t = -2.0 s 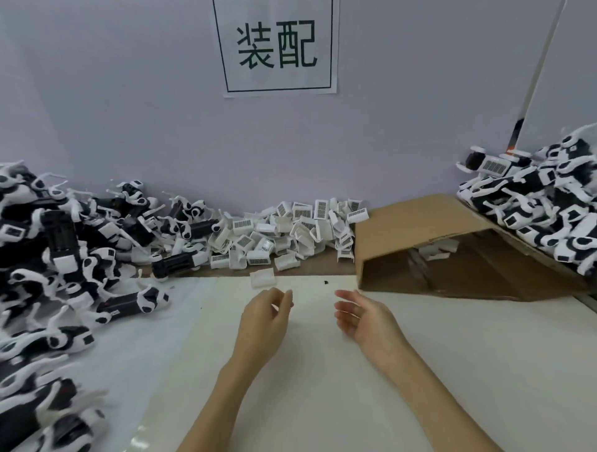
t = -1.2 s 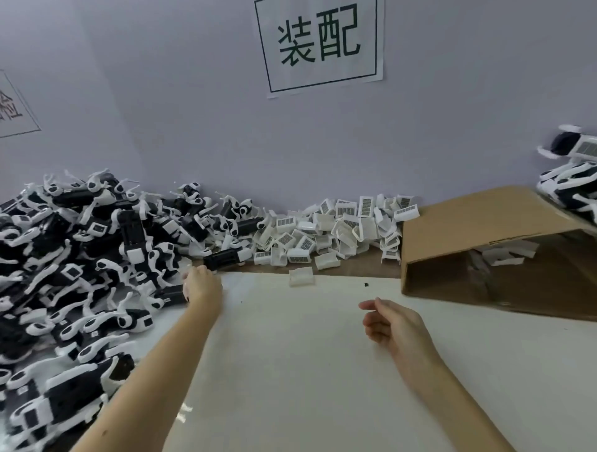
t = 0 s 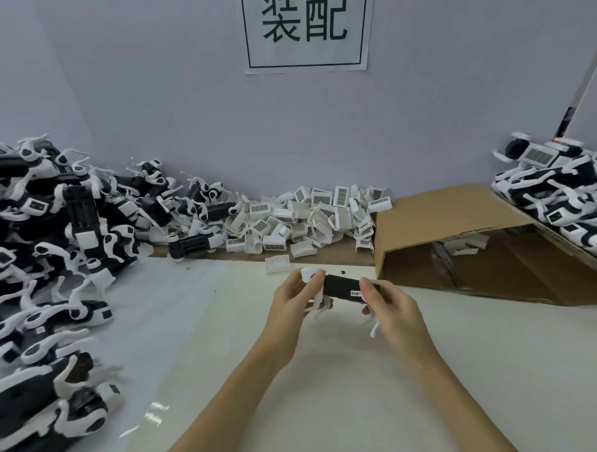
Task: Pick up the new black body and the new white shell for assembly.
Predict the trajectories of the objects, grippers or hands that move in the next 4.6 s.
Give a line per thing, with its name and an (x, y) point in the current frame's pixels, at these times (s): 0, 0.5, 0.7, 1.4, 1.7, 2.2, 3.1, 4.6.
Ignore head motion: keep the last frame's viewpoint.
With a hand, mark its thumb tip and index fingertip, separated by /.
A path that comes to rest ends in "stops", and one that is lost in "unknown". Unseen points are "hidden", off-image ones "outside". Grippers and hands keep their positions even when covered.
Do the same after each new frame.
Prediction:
black robot dog body with white legs: (341, 288) (348, 287) (348, 283) (354, 301) (352, 296) (352, 296) (341, 290) (353, 291)
left hand: (324, 271)/(321, 286) (327, 272)/(328, 289) (330, 276)/(336, 283) (342, 289)/(327, 262) (322, 271)/(331, 289) (323, 274)/(331, 281) (320, 277)/(328, 286) (326, 270)/(339, 260)
right hand: (368, 278)/(356, 285) (377, 275)/(364, 284) (378, 274)/(365, 273) (368, 292)/(356, 280) (370, 284)/(367, 275) (370, 287)/(358, 289) (379, 285)/(364, 284) (350, 306)/(350, 278)

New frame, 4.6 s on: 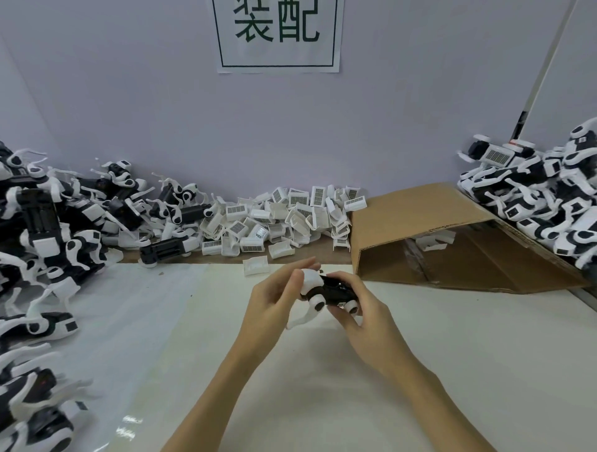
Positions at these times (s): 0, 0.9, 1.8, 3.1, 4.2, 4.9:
black robot dog body with white legs: (329, 290) (317, 296) (307, 291) (235, 281) (302, 306) (316, 305)
white vented plastic shell: (256, 266) (256, 266) (256, 266) (285, 283) (314, 303) (321, 299)
left hand: (303, 270)/(316, 259) (318, 325)/(307, 269) (297, 284)/(297, 281) (178, 262)/(220, 269) (253, 263)/(293, 291) (315, 278)/(313, 283)
right hand: (328, 305)/(327, 277) (321, 315)/(333, 270) (341, 283)/(323, 279) (278, 296)/(294, 275) (301, 310)/(307, 285) (314, 314)/(312, 282)

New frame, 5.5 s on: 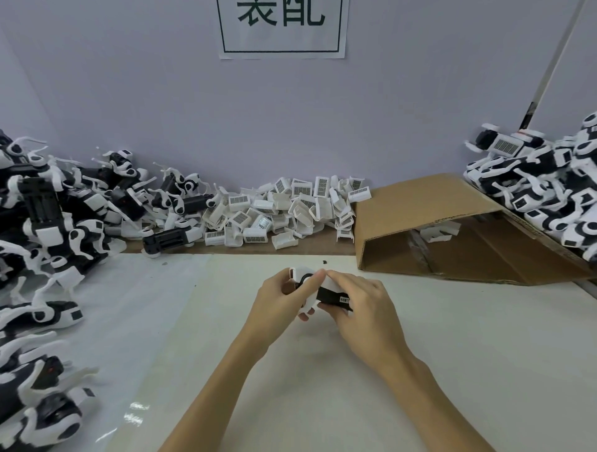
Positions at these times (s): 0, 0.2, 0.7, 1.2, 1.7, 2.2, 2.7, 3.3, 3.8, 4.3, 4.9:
black robot dog body with white legs: (327, 293) (327, 291) (327, 293) (325, 288) (328, 288) (336, 289) (322, 284) (318, 287) (325, 277) (343, 278) (324, 282)
white vented plastic shell: (331, 284) (331, 282) (331, 286) (330, 280) (337, 285) (339, 292) (326, 288) (321, 286) (331, 270) stops
left hand: (323, 268)/(319, 282) (321, 266)/(321, 277) (322, 269)/(321, 279) (317, 261)/(319, 272) (330, 273)/(327, 277) (318, 293)/(315, 245) (321, 290)/(321, 273) (312, 267)/(311, 283) (321, 275)/(314, 261) (330, 278)/(328, 267) (307, 255)/(305, 266)
right hand: (322, 306)/(326, 274) (321, 303)/(327, 264) (319, 304)/(318, 271) (325, 301)/(331, 271) (327, 300)/(324, 268) (340, 292)/(339, 282) (321, 295)/(330, 280) (327, 285)/(322, 256) (322, 293)/(324, 263) (332, 291)/(338, 265) (322, 293)/(329, 252)

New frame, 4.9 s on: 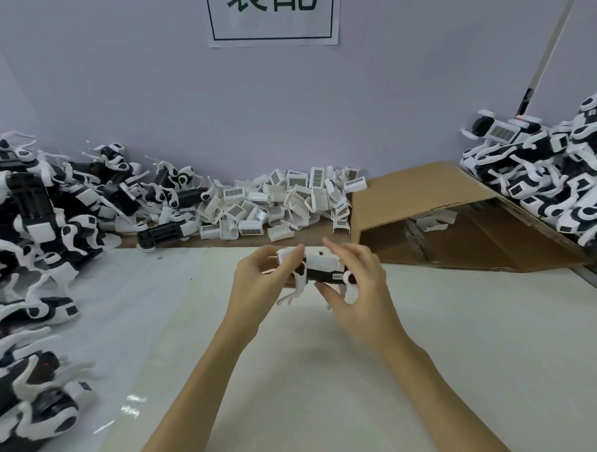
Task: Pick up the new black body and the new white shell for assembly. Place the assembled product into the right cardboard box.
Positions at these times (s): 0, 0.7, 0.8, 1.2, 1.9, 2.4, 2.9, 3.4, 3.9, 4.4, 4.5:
black robot dog body with white legs: (319, 272) (274, 296) (270, 291) (506, 92) hidden hidden hidden hidden hidden hidden hidden
white vented plastic shell: (322, 261) (272, 292) (268, 287) hidden hidden hidden hidden hidden hidden hidden hidden
black robot dog body with white legs: (163, 234) (163, 234) (163, 234) (163, 234) (163, 234) (173, 222) (321, 269) (311, 274) (310, 257) (323, 268) (322, 265)
left hand: (301, 246)/(299, 256) (234, 232)/(263, 269) (217, 231)/(261, 253) (237, 237)/(270, 253) (219, 251)/(201, 236) (170, 241)/(176, 229) (308, 278)/(317, 260) (306, 266)/(284, 244) (297, 250)/(293, 249) (294, 291)/(309, 253) (293, 259)/(305, 254)
right hand: (317, 284)/(324, 242) (284, 329)/(292, 282) (281, 321)/(291, 281) (506, 109)/(453, 140) (307, 269)/(292, 278) (304, 269)/(291, 280) (335, 246)/(323, 262) (331, 254)/(321, 262) (330, 260)/(329, 238) (349, 252)/(334, 255) (346, 251)/(338, 247)

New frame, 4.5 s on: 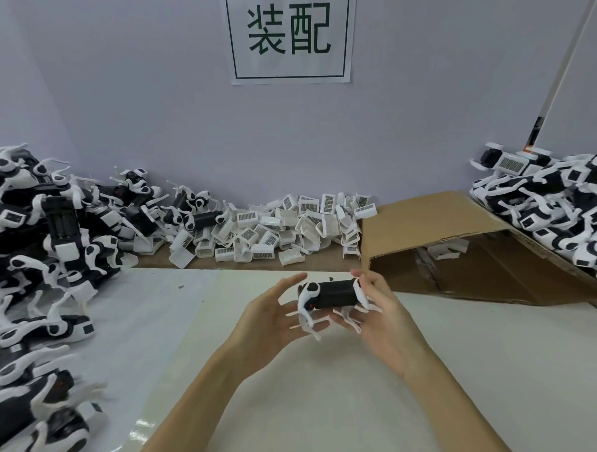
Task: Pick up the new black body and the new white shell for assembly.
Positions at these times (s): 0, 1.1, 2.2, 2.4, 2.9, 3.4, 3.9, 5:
black robot dog body with white legs: (333, 294) (338, 297) (317, 298) (319, 309) (293, 297) (240, 282) (235, 276) (305, 309)
white vented plastic shell: (291, 256) (291, 256) (291, 256) (291, 256) (291, 256) (291, 256) (288, 261) (326, 288)
left hand: (303, 285)/(315, 280) (330, 309)/(300, 255) (330, 312)/(315, 269) (327, 299)/(322, 281) (307, 296)/(290, 279) (252, 260)/(244, 285) (244, 256)/(242, 285) (286, 276)/(300, 290)
right hand: (356, 279)/(348, 274) (327, 305)/(316, 299) (321, 320)/(318, 287) (327, 322)/(317, 289) (308, 316)/(319, 280) (291, 264)/(295, 255) (297, 270)/(298, 264) (323, 295)/(330, 283)

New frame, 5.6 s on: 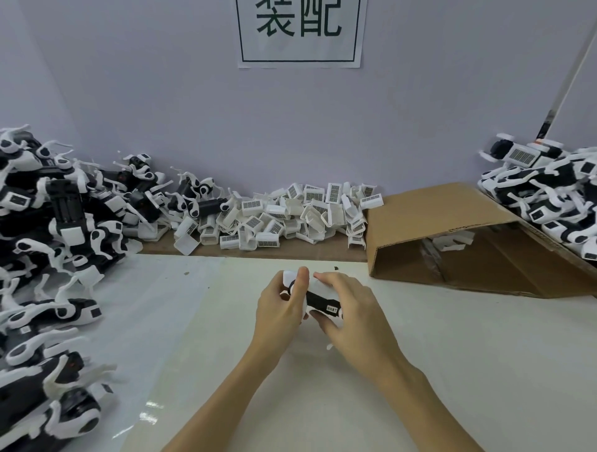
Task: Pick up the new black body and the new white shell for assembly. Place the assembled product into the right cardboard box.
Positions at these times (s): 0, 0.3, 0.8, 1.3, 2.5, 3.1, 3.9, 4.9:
black robot dog body with white legs: (317, 300) (318, 296) (317, 296) (315, 296) (333, 284) (329, 292) (316, 292) hidden
white vented plastic shell: (323, 289) (323, 287) (322, 288) (321, 292) (341, 284) (331, 284) (318, 284) hidden
left hand: (302, 267)/(309, 286) (306, 267)/(308, 286) (305, 264)/(309, 283) (308, 269)/(315, 259) (320, 288)/(315, 269) (314, 269)/(303, 284) (283, 258)/(295, 260) (258, 267)/(250, 267)
right hand: (312, 314)/(316, 276) (316, 313)/(319, 274) (319, 308)/(319, 270) (333, 290)/(317, 294) (332, 296)/(332, 275) (329, 305)/(325, 278) (320, 304)/(324, 296) (330, 271)/(313, 272)

